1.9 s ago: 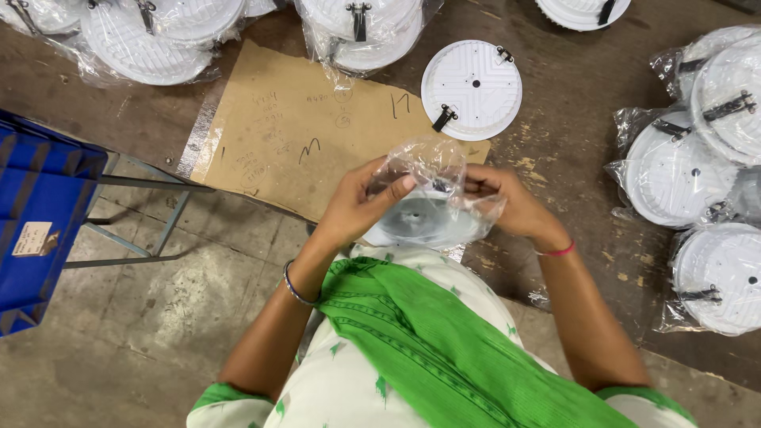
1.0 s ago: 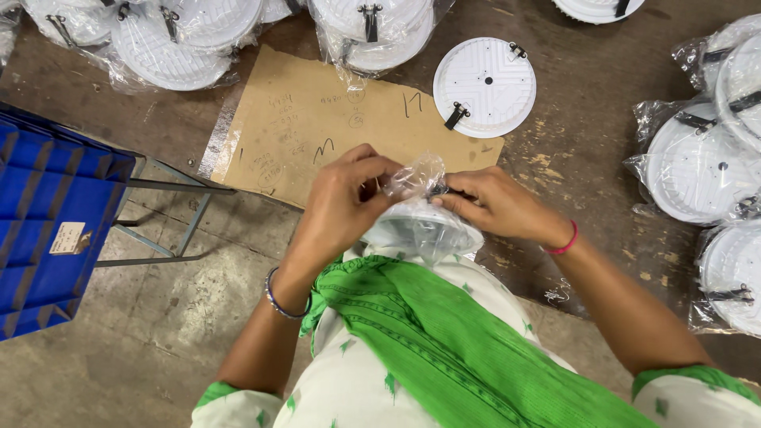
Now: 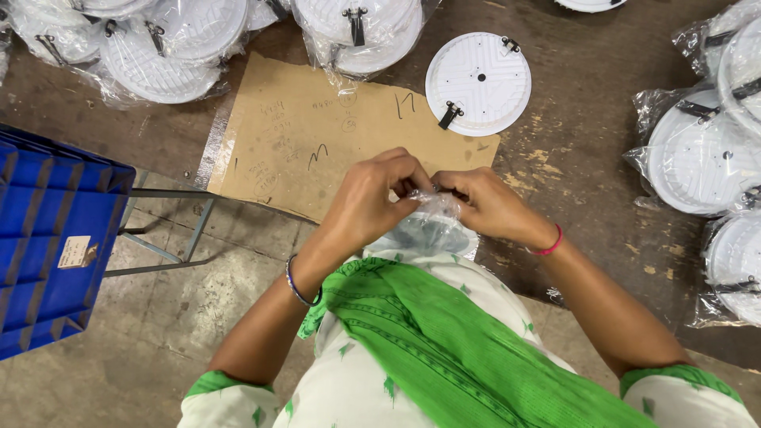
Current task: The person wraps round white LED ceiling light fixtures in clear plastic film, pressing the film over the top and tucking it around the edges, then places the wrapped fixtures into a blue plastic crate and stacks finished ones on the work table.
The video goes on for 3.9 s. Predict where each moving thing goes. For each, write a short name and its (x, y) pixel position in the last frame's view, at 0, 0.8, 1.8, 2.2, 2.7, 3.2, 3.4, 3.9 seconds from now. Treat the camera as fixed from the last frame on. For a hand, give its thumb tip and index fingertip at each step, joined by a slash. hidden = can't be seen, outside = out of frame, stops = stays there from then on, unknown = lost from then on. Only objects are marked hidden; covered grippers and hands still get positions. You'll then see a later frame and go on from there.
round white light fixture in clear plastic: (422, 232) (435, 238) (430, 234) (411, 231) (396, 229) (351, 158) (303, 117) (281, 98)
left hand: (420, 204)/(425, 188) (451, 240)/(422, 212) (418, 224)/(420, 203) (418, 206)/(416, 187) (403, 174)/(411, 162) (291, 180)/(273, 156) (227, 202)/(210, 180) (167, 222)/(162, 201)
right hand: (451, 203)/(436, 192) (453, 201)/(424, 187) (446, 196)/(427, 185) (435, 207)/(427, 169) (439, 167)/(431, 151) (413, 120)/(413, 105) (379, 105)/(382, 85) (398, 112)/(409, 100)

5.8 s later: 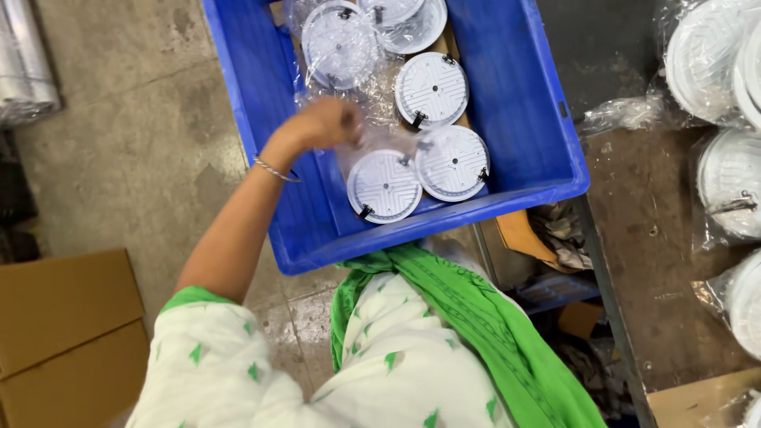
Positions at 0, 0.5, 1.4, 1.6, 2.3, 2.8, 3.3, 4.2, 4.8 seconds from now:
clear plastic bag: (378, 140) (563, 115) outside outside outside outside outside outside outside
left hand: (356, 146)/(354, 134) (478, 97)/(494, 88) outside outside outside outside/(670, 423) outside outside outside

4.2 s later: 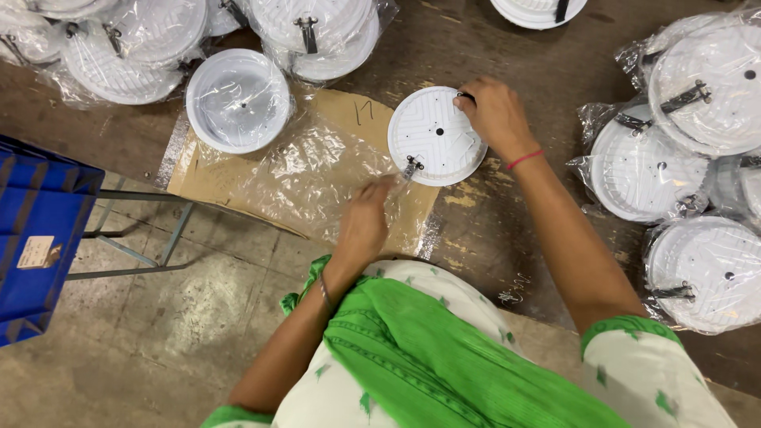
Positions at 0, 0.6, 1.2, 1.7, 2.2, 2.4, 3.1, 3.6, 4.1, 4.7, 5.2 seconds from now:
round white light fixture with black clips: (438, 136) (455, 146) (525, 194) (481, 211) (458, 199) (451, 198) (430, 167) (430, 169) (445, 228) (433, 233) (431, 238)
clear plastic bag: (323, 172) (326, 172) (349, 161) (360, 148) (393, 149) (391, 143) (423, 170) (437, 168) (470, 181) (441, 206) (431, 212)
left hand: (375, 208)/(391, 176) (392, 207)/(404, 174) (404, 187)/(421, 148) (420, 194)/(441, 149) (440, 206)/(463, 155) (452, 211)/(479, 165) (497, 255)/(518, 209) (443, 214)/(474, 200) (409, 167)/(432, 175) (380, 166)/(438, 162) (381, 165)/(436, 170)
right hand: (457, 101)/(461, 92) (484, 108)/(490, 100) (584, 195)/(570, 188) (536, 209)/(521, 201) (511, 204)/(502, 199) (509, 201)/(499, 197) (489, 191)/(481, 174) (474, 200)/(479, 171) (582, 169)/(574, 160) (470, 199)/(452, 181) (458, 217)/(452, 194)

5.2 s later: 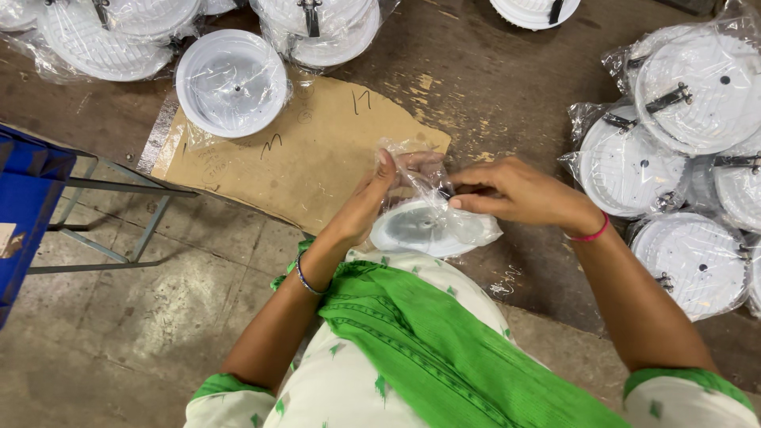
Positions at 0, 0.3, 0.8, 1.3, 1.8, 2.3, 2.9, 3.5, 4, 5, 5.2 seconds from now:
round white light fixture with black clips: (430, 226) (428, 233) (436, 237) (442, 236) (434, 235) (445, 236) (444, 233) (415, 179) (258, 101) (247, 79) (231, 78)
clear plastic bag: (428, 202) (423, 208) (440, 225) (448, 224) (443, 220) (455, 224) (446, 223) (405, 178) (255, 104) (239, 83) (222, 82)
left hand: (382, 152)/(433, 161) (389, 157)/(427, 168) (424, 198)/(438, 187) (441, 270)/(444, 206) (443, 197)/(434, 181) (441, 228)/(454, 196) (446, 215)/(443, 195) (357, 162)/(333, 137) (220, 112)/(212, 89) (155, 204)/(145, 188) (104, 250)/(97, 238)
right hand: (455, 207)/(448, 185) (450, 203)/(448, 197) (450, 204)/(444, 195) (462, 198)/(445, 188) (466, 203)/(450, 196) (461, 196)/(450, 188) (469, 204)/(456, 178) (433, 153)/(426, 129) (273, 202)/(250, 184) (252, 140)/(242, 100) (238, 148)/(225, 117)

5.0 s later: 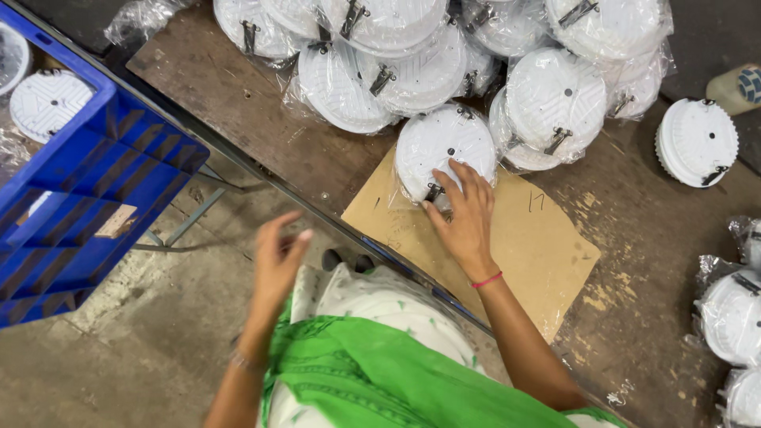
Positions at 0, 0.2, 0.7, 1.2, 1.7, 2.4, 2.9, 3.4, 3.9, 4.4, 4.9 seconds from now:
clear plastic bag: hidden hidden hidden outside (3, 121) (161, 119) (501, 230) (555, 286) (549, 278) (531, 242) (513, 250)
left hand: (308, 235)/(297, 215) (247, 267)/(238, 251) (126, 179)/(123, 162) outside outside (160, 78)/(135, 60) (565, 323)/(565, 316) (517, 216)/(507, 188) (521, 209)/(518, 213) (477, 205)/(474, 201) (544, 246)/(554, 203)
right hand: (426, 205)/(436, 171) (422, 213)/(426, 186) (257, 219)/(249, 209) (147, 217)/(145, 204) (127, 195)/(122, 182) (241, 147)/(247, 141) (473, 263)/(493, 224) (544, 265)/(532, 235) (536, 258)/(536, 227) (515, 278)/(571, 232) (530, 311)/(560, 258)

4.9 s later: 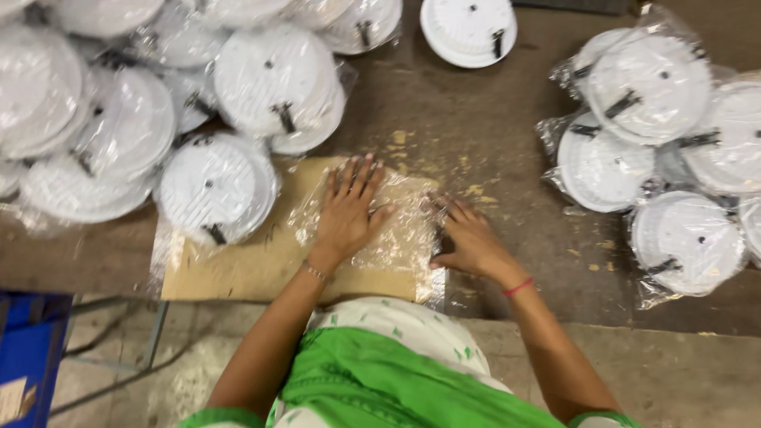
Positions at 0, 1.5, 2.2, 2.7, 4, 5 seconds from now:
clear plastic bag: (375, 220) (353, 200) (353, 194) (386, 211) (334, 238) (303, 246)
round white light fixture with black clips: (468, 24) (475, 243) (410, 222) (396, 211) (298, 271) (283, 272)
left hand: (393, 202)/(380, 156) (410, 205)/(407, 177) (433, 227)/(439, 195) (460, 277)/(478, 239) (299, 198)/(313, 216) (291, 214)/(298, 211)
right hand: (429, 264)/(429, 199) (514, 250)/(505, 216) (447, 237)/(446, 214) (454, 235)/(440, 223) (368, 250)/(367, 242) (325, 243)/(333, 238)

